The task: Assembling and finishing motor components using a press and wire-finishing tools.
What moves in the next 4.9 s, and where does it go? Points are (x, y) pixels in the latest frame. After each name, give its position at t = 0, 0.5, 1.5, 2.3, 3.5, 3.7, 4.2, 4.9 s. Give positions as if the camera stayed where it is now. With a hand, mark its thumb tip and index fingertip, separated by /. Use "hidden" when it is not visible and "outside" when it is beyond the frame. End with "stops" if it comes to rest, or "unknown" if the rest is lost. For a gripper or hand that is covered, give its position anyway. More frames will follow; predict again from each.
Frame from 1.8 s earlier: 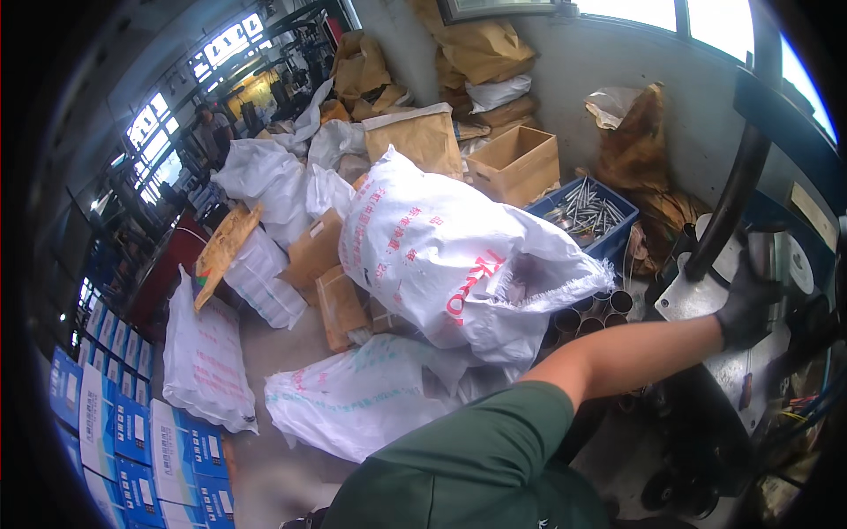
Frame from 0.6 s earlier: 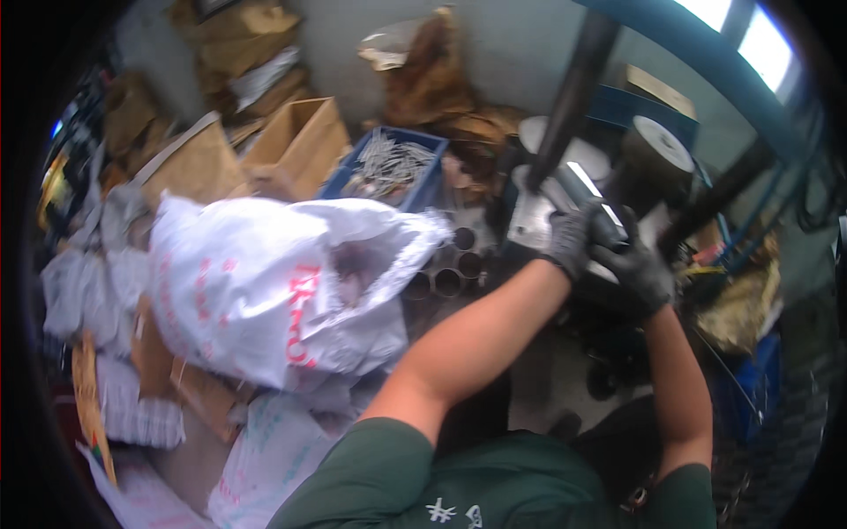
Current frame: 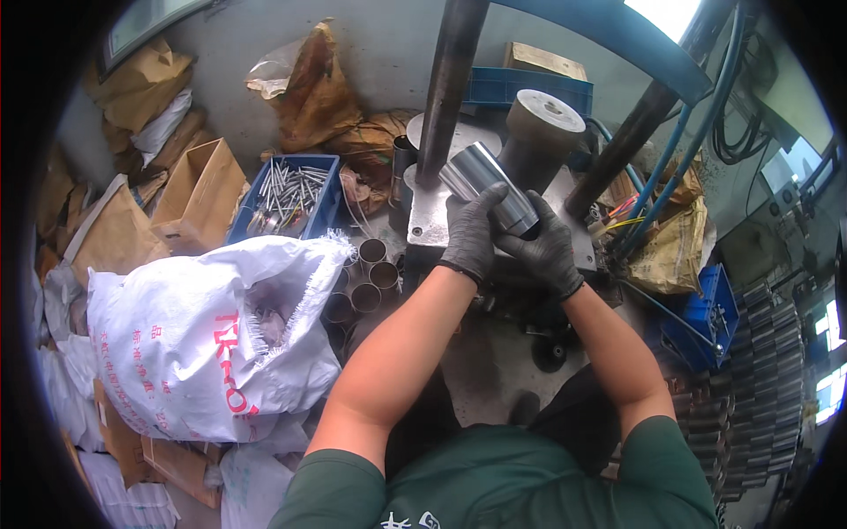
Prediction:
shiny steel motor housing with wired stator: (488, 189) (480, 193) (453, 178) (433, 166) (537, 261) (556, 316) (574, 441) (601, 498)
dull steel cylindrical mandrel: hidden hidden (501, 225) (614, 114) (560, 92) stops
left hand: (499, 188)/(485, 186) (459, 171)/(442, 170) (460, 165)/(439, 177) (400, 161)/(445, 151) (558, 290)/(569, 237) (536, 298)/(555, 270) (506, 354)/(520, 339) (473, 340)/(485, 331)
right hand: (498, 235)/(514, 200) (484, 235)/(505, 206) (505, 259)/(530, 208) (596, 142)/(605, 123) (575, 278)/(558, 260) (584, 328)/(576, 318) (578, 447)/(572, 447) (613, 504)/(612, 506)

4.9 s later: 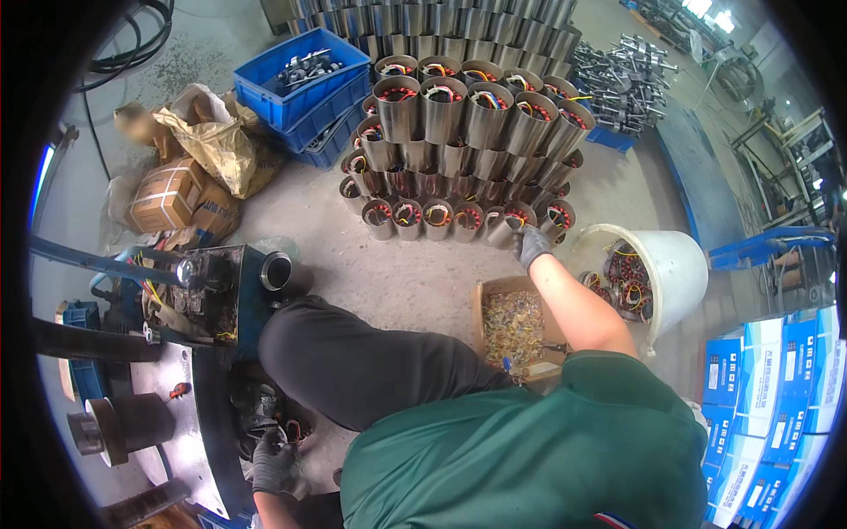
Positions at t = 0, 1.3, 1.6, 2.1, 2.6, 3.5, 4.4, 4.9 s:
shiny steel motor housing with wired stator: (510, 226) (524, 213) (524, 213) (524, 213) (524, 213) hidden hidden hidden
left hand: (290, 449)/(282, 432) (288, 375)/(285, 362) (283, 394)/(281, 380) (280, 414)/(277, 403) (282, 434)/(275, 433) (336, 426)/(319, 426) (343, 428)/(325, 426) (306, 417)/(300, 412)
right hand: (517, 227)/(518, 230) (571, 313)/(572, 312) (566, 311)/(566, 310) (570, 327)/(569, 320) (559, 304)/(560, 305) (261, 348)/(243, 347) (250, 421)/(241, 417) (255, 406)/(251, 398)

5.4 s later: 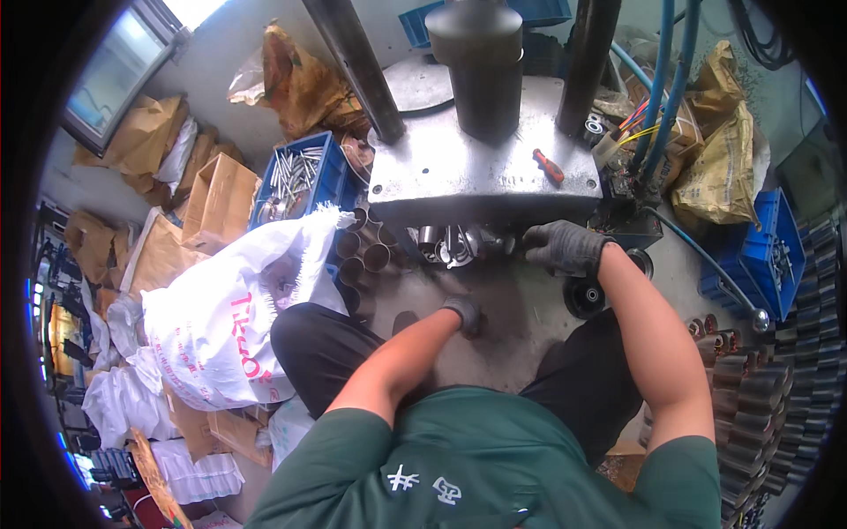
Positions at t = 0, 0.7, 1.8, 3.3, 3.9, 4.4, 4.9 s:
stator with red windings and lead wires: (472, 324) (508, 166) (508, 191) (506, 184) (491, 193) (500, 201) (434, 105)
left hand: (469, 321)/(470, 315) (461, 184)/(487, 163) (504, 207)/(508, 184) (499, 207)/(490, 155) (513, 232)/(483, 154) (509, 235)/(494, 160) (400, 109)/(421, 91)
right hand: (527, 258)/(525, 251) (549, 140)/(501, 146) (529, 214)/(523, 158) (524, 218)/(555, 144) (556, 192)/(557, 146) (554, 182)/(558, 166) (502, 234)/(503, 224)

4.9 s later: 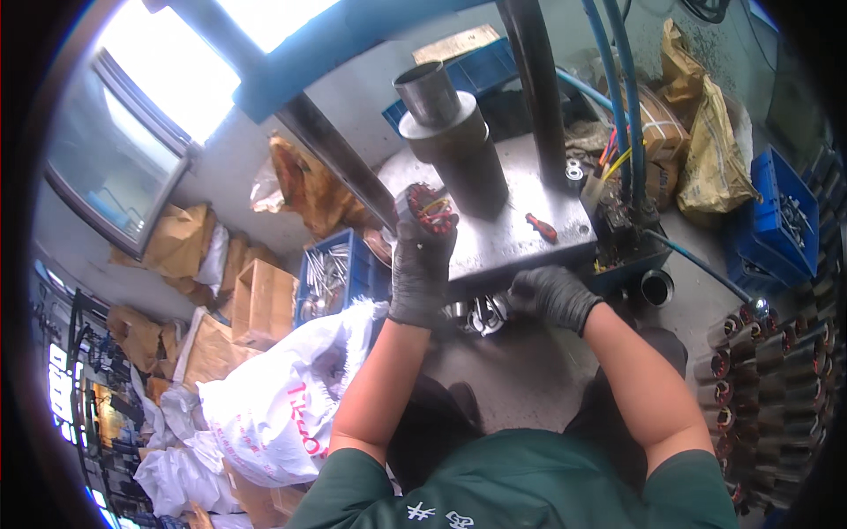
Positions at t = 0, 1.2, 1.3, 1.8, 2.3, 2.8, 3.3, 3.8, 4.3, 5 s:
stator with red windings and lead wires: (430, 210) (418, 67) stops
shiny steel motor housing sleeve: hidden hidden hidden hidden hidden hidden hidden (418, 379) (368, 311) (489, 248)
left hand: (404, 220)/(421, 194) (417, 55)/(402, 44) (434, 69)/(420, 61) (423, 68)/(415, 67) (431, 76)/(415, 72) (387, 218)/(373, 191) (436, 397)/(419, 387) (430, 387)/(423, 390) (355, 338)/(353, 329) (452, 246)/(496, 229)
right hand: (519, 300)/(518, 290) (496, 345)/(496, 332) (498, 344)/(498, 332) (501, 346)/(499, 333) (504, 349)/(501, 333) (538, 355)/(529, 330) (561, 323)/(532, 301) (551, 293)/(539, 272) (515, 293)/(509, 267) (514, 281)/(509, 249)

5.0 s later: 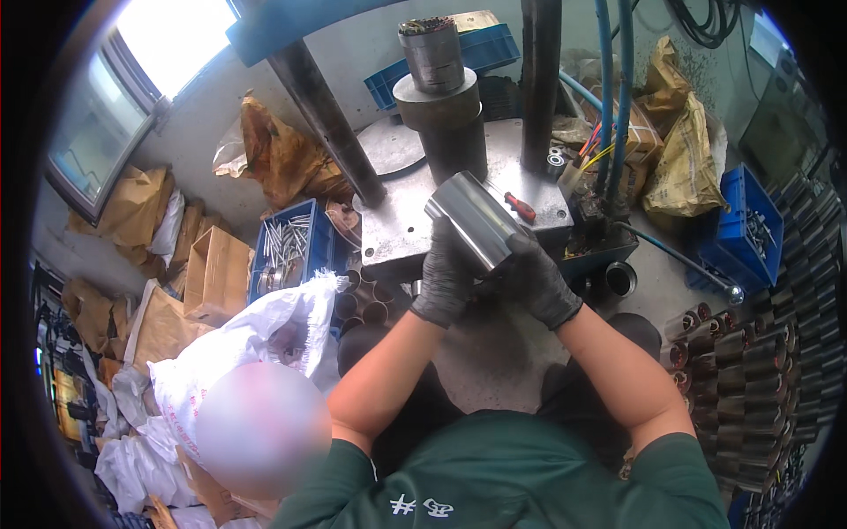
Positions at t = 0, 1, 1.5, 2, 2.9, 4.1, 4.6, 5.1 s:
shiny steel motor housing sleeve: (474, 221) (417, 208) (399, 209) (368, 150) (375, 25) (415, 5) stops
press lever with ball knob: (682, 258) (676, 255) (670, 209) (646, 196) hidden (665, 218) (658, 271) (655, 275)
left hand: (439, 214)/(480, 204) (373, 216)/(429, 197) (356, 219)/(415, 199) (381, 161)/(379, 151) (387, 11)/(367, 22) (440, 10)/(397, 10) (455, 47)/(405, 32) (459, 48)/(403, 38)
right hand: (499, 255)/(491, 225) (735, 298)/(746, 277) (727, 175)/(734, 176) (710, 129)/(718, 125) (707, 131)/(707, 130) (695, 156)/(702, 138) (678, 350)/(687, 344) (675, 336)/(684, 341)

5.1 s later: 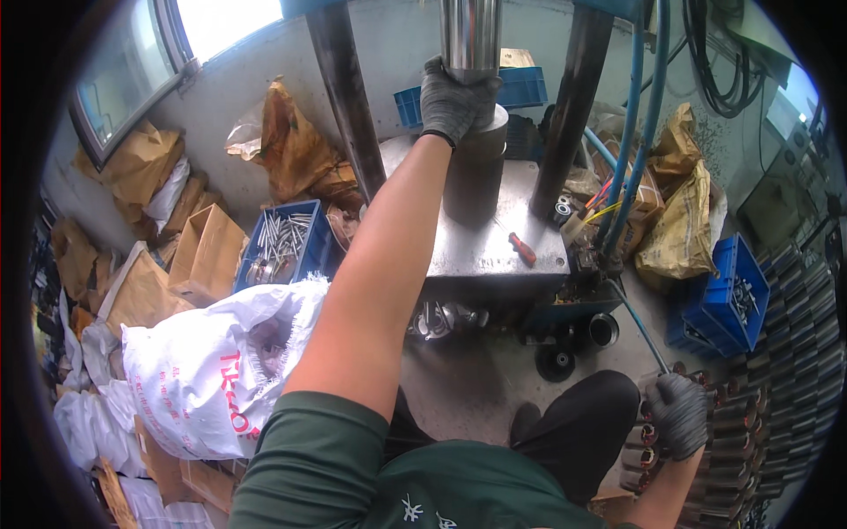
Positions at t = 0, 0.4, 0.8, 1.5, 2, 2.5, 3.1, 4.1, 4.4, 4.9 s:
shiny steel motor housing sleeve: (471, 37) (471, 42) (470, 47) (477, 51) (472, 56) (469, 61) (470, 65) stops
press lever with ball knob: (641, 331) (639, 327) (639, 326) (660, 266) (637, 327) (637, 330) (638, 329) (641, 313) (640, 312) (642, 321)
left hand: (500, 85)/(448, 62) (500, 84)/(452, 64) (494, 73)/(467, 62) (499, 78)/(463, 59) (494, 78)/(455, 56) (485, 76)/(449, 64) (484, 77)/(460, 57) (494, 89)/(457, 80) stops
right hand: (652, 388)/(659, 394) (654, 387)/(660, 388) (655, 384)/(662, 388) (712, 210)/(713, 198) (655, 395)/(656, 390) (649, 397)/(653, 396) (650, 402)/(651, 393) (672, 375)/(668, 359) (673, 370)/(669, 358) (664, 384)/(659, 371)

